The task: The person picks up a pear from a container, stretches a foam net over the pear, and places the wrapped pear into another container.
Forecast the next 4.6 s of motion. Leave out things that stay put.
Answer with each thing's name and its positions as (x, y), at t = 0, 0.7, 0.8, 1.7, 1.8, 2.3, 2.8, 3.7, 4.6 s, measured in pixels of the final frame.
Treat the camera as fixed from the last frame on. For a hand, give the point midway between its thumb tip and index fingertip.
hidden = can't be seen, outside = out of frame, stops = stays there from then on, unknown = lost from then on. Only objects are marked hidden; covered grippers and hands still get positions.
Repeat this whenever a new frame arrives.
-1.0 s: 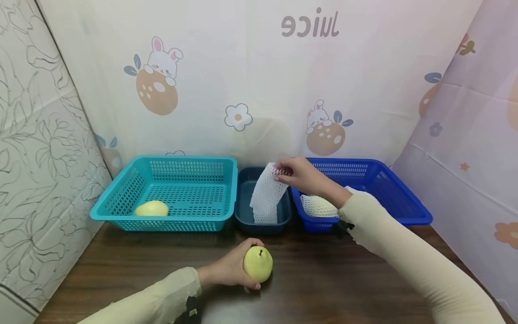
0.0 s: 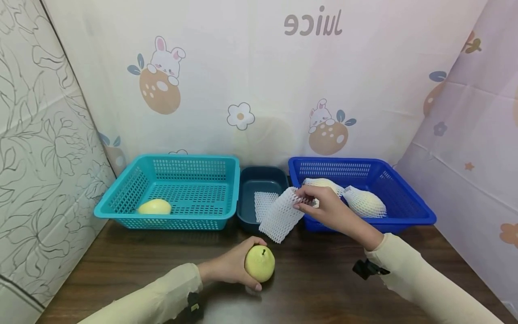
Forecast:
white foam net: (282, 214) (280, 200) (280, 198) (270, 201) (269, 202) (271, 200) (280, 211) (268, 223) (270, 230)
left hand: (271, 266) (268, 224) (268, 222) (262, 205) (261, 205) (259, 201) (271, 205) (268, 213) (265, 210)
right hand: (303, 204) (306, 191) (306, 190) (297, 198) (295, 199) (307, 184) (282, 214) stops

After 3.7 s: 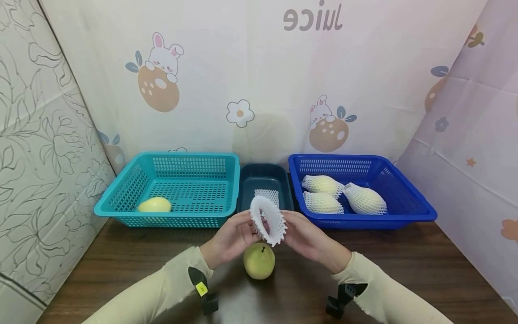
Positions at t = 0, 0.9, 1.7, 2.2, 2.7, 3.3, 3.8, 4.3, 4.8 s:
yellow pear: (259, 261) (259, 261) (259, 261) (259, 261) (259, 261) (258, 260) (259, 257) (260, 256) (261, 250)
white foam net: (268, 221) (270, 228) (262, 240) (259, 251) (258, 256) (258, 261) (259, 258) (261, 256) (262, 252)
left hand: (268, 211) (265, 208) (260, 231) (258, 239) (254, 243) (251, 252) (251, 246) (254, 245) (254, 241)
right hand: (281, 212) (281, 214) (281, 234) (277, 244) (279, 251) (277, 250) (277, 247) (278, 243) (280, 240)

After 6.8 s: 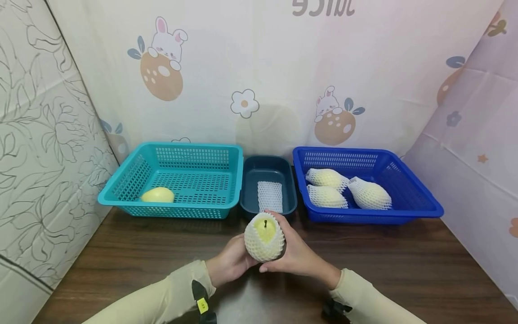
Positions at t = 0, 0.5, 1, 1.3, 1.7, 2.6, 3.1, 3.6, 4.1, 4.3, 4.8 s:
yellow pear: (264, 238) (271, 227) (318, 159) (346, 139) (368, 139) (365, 166) (357, 170) (355, 172) (362, 173) stops
white foam net: (264, 241) (270, 231) (316, 162) (346, 142) (366, 140) (363, 166) (355, 170) (352, 170) (360, 172) stops
left hand: (271, 230) (270, 224) (239, 190) (234, 197) (236, 209) stops
right hand: (271, 240) (276, 229) (323, 164) (353, 143) (375, 145) (378, 169) (370, 173) (371, 172) (371, 158) (360, 164) (328, 198)

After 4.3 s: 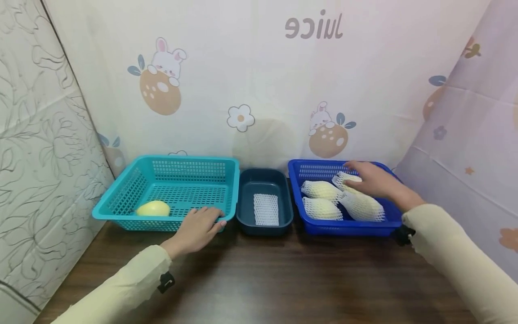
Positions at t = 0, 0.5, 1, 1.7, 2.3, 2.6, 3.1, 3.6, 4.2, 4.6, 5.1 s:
yellow pear: (153, 210) (153, 210) (153, 210) (153, 210) (153, 210) (153, 210) (153, 210) (163, 207) (170, 204) (174, 205) (180, 191)
left hand: (232, 221) (232, 221) (232, 221) (232, 220) (201, 197) (180, 193) (163, 206) (169, 208) (179, 202) (184, 207) (193, 191)
right hand: (352, 175) (323, 209) (314, 221) stops

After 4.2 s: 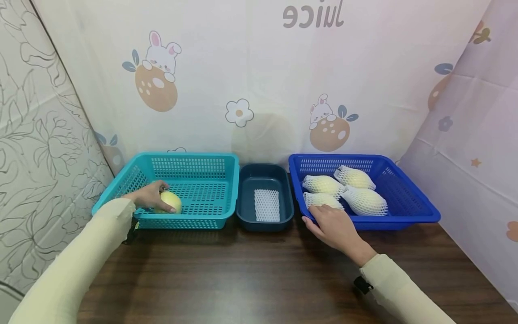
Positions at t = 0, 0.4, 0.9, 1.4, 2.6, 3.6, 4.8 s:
yellow pear: (168, 202) (172, 204) (177, 189) (202, 190) (257, 251) (258, 256) (258, 257)
left hand: (178, 200) (183, 205) (192, 189) (220, 193) (272, 256) (272, 262) (272, 262)
right hand: (316, 219) (316, 220) (316, 220) (316, 220) (317, 219) (316, 217) (272, 208)

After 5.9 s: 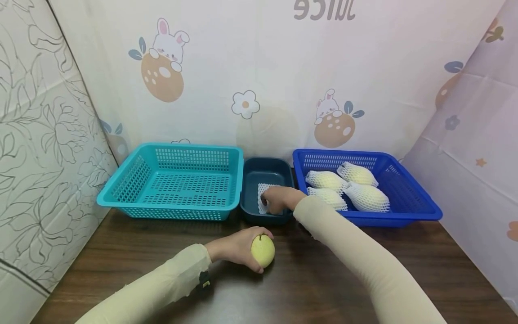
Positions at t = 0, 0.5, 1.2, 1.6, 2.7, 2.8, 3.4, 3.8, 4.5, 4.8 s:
white foam net: (266, 199) (269, 197) (276, 174) (281, 174) (284, 210) (284, 210) (291, 199) (289, 198) (282, 201) (275, 194)
left hand: (275, 256) (276, 256) (276, 257) (279, 258) (280, 257) (280, 257) (271, 227) (262, 207) (271, 199) (267, 194)
right hand: (274, 210) (279, 199) (291, 169) (299, 166) (311, 194) (311, 194) (318, 182) (316, 181) (309, 189) (307, 175)

